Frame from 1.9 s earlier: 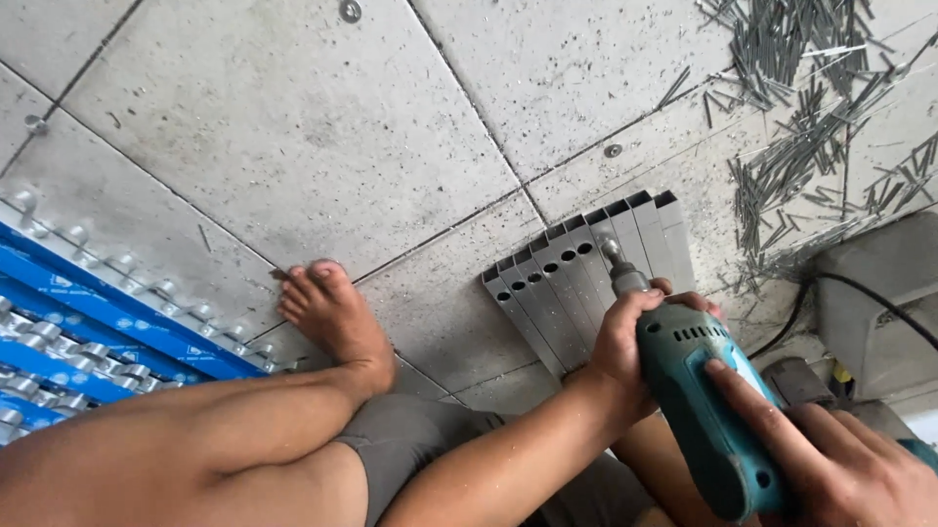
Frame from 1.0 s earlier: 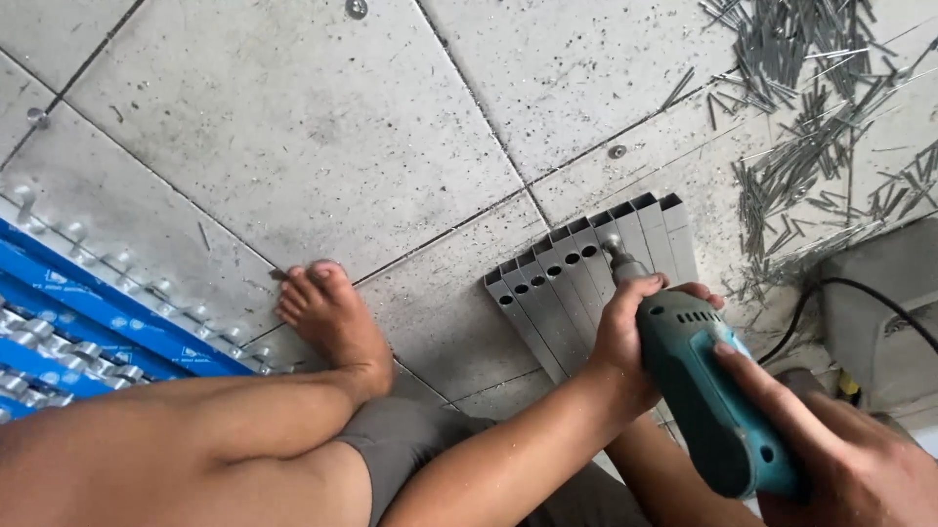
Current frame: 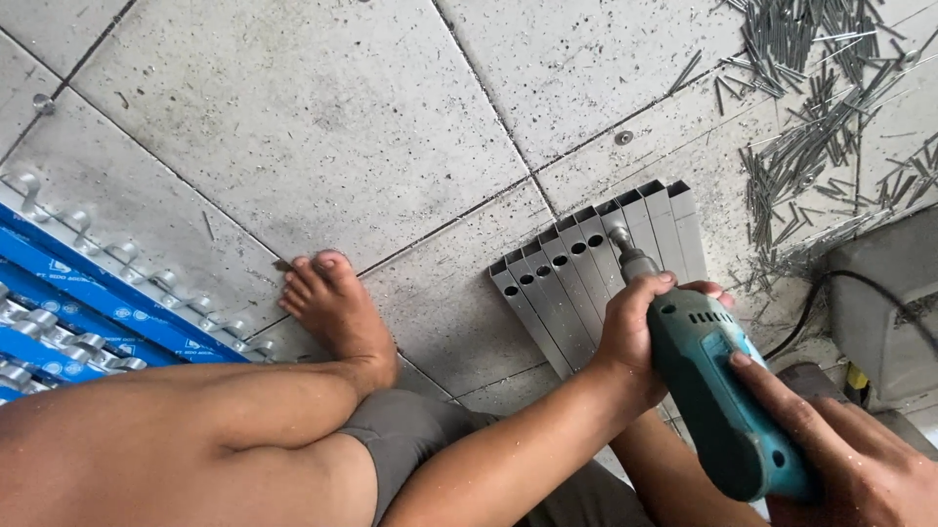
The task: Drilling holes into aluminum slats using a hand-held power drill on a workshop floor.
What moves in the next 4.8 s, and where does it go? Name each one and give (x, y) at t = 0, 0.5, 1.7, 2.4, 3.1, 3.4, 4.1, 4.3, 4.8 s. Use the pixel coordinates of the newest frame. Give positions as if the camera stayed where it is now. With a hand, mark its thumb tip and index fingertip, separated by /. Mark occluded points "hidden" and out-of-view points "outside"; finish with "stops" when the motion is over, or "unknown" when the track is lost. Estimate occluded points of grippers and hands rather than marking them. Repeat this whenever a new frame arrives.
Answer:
teal corded power drill: (712, 378) (727, 388) (705, 388) (707, 372) (716, 373) (711, 369) (730, 377) (727, 368) (736, 369)
left hand: (664, 280)/(689, 286) (681, 285)/(692, 291) (664, 296)/(682, 282) (663, 275)/(679, 276) (671, 277)/(681, 279) (665, 272)/(679, 273) (692, 275)/(718, 280) (690, 269)/(713, 274) (684, 269)/(703, 270)
right hand: (774, 449)/(738, 354) (774, 450)/(755, 371) (773, 454)/(718, 370) (787, 456)/(727, 344) (771, 447)/(742, 353) (785, 439)/(738, 342) (762, 468)/(764, 365) (770, 464)/(760, 357) (765, 466)/(759, 339)

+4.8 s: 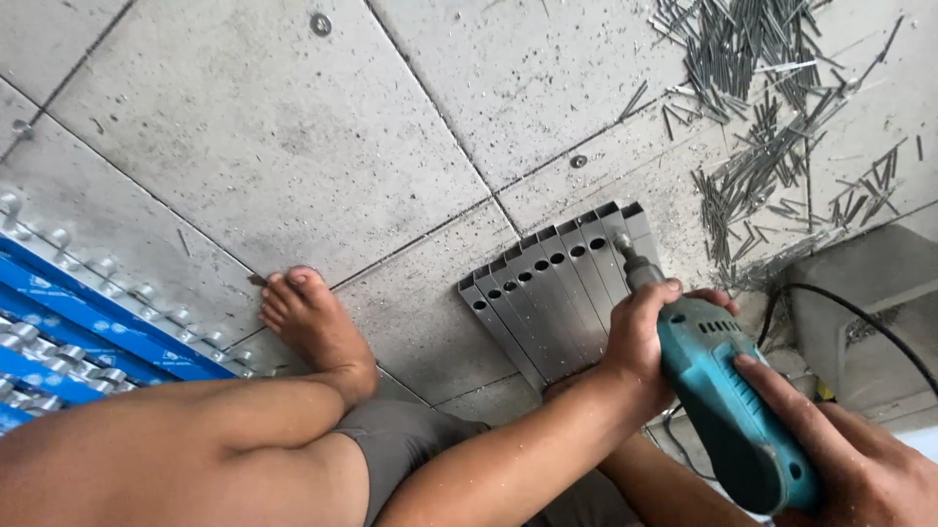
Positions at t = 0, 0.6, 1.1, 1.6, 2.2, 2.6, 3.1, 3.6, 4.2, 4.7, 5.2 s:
teal corded power drill: (721, 386) (701, 384) (701, 387) (720, 394) (703, 392) (707, 393) (697, 392) (700, 396) (696, 394) (689, 386) (703, 394)
left hand: (669, 288)/(688, 288) (651, 288)/(662, 282) (660, 294)/(680, 298) (671, 296)/(700, 303) (658, 294)/(692, 302) (666, 293)/(691, 302) (655, 290)/(696, 304) (657, 295)/(671, 302) (655, 292)/(674, 295) (649, 290)/(660, 293) (666, 291)/(688, 298)
right hand: (752, 482)/(743, 357) (788, 471)/(713, 347) (787, 495)/(730, 364) (763, 465)/(746, 372) (788, 476)/(733, 372) (749, 489)/(741, 381) (771, 479)/(726, 380) (782, 482)/(734, 384) (777, 479)/(726, 380) (793, 481)/(713, 377) (786, 492)/(741, 383)

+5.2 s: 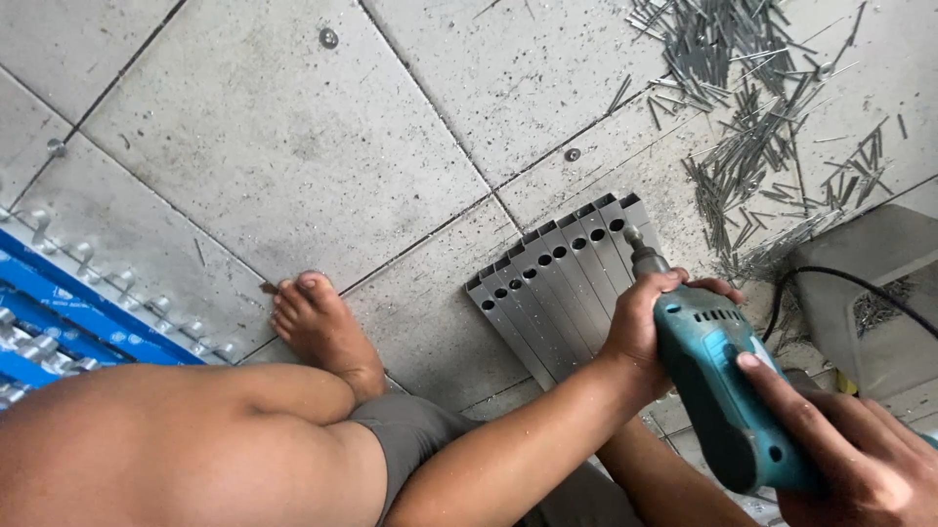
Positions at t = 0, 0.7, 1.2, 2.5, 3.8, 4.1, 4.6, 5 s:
teal corded power drill: (714, 375) (745, 364) (757, 372) (747, 345) (733, 372) (744, 365) (733, 345) (783, 389)
left hand: (673, 276)/(694, 283) (690, 274)/(710, 277) (693, 283)/(723, 284) (676, 258)/(682, 252) (680, 279)/(704, 284) (689, 274)/(716, 286) (671, 269)/(687, 271) (606, 288)/(616, 251)
right hand: (800, 468)/(751, 361) (824, 467)/(777, 343) (799, 457)/(776, 344) (821, 439)/(769, 300) (786, 457)/(771, 352) (789, 452)/(782, 347) (785, 431)/(777, 323) unknown

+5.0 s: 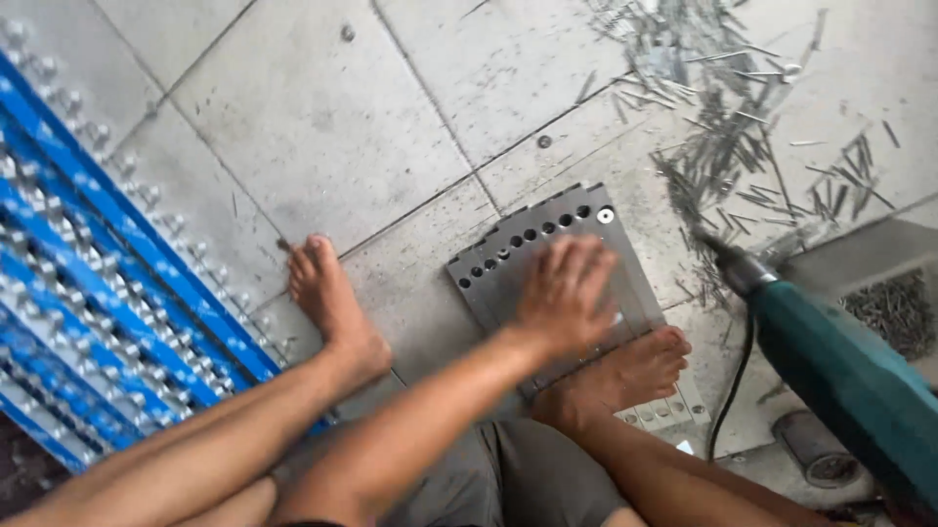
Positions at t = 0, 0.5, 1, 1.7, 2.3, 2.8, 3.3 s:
teal corded power drill: (813, 411) (888, 477) (821, 480) (707, 484) (734, 488) stops
bunch of drilled aluminum slats: (510, 300) (510, 300) (510, 300) (510, 300) (510, 300) (510, 300) (587, 330)
left hand: (612, 293)/(619, 253) (565, 221)/(612, 175) (530, 205)/(604, 158) (445, 291)/(555, 307) (429, 283)/(541, 277) (460, 280)/(549, 277) (473, 280)/(547, 256)

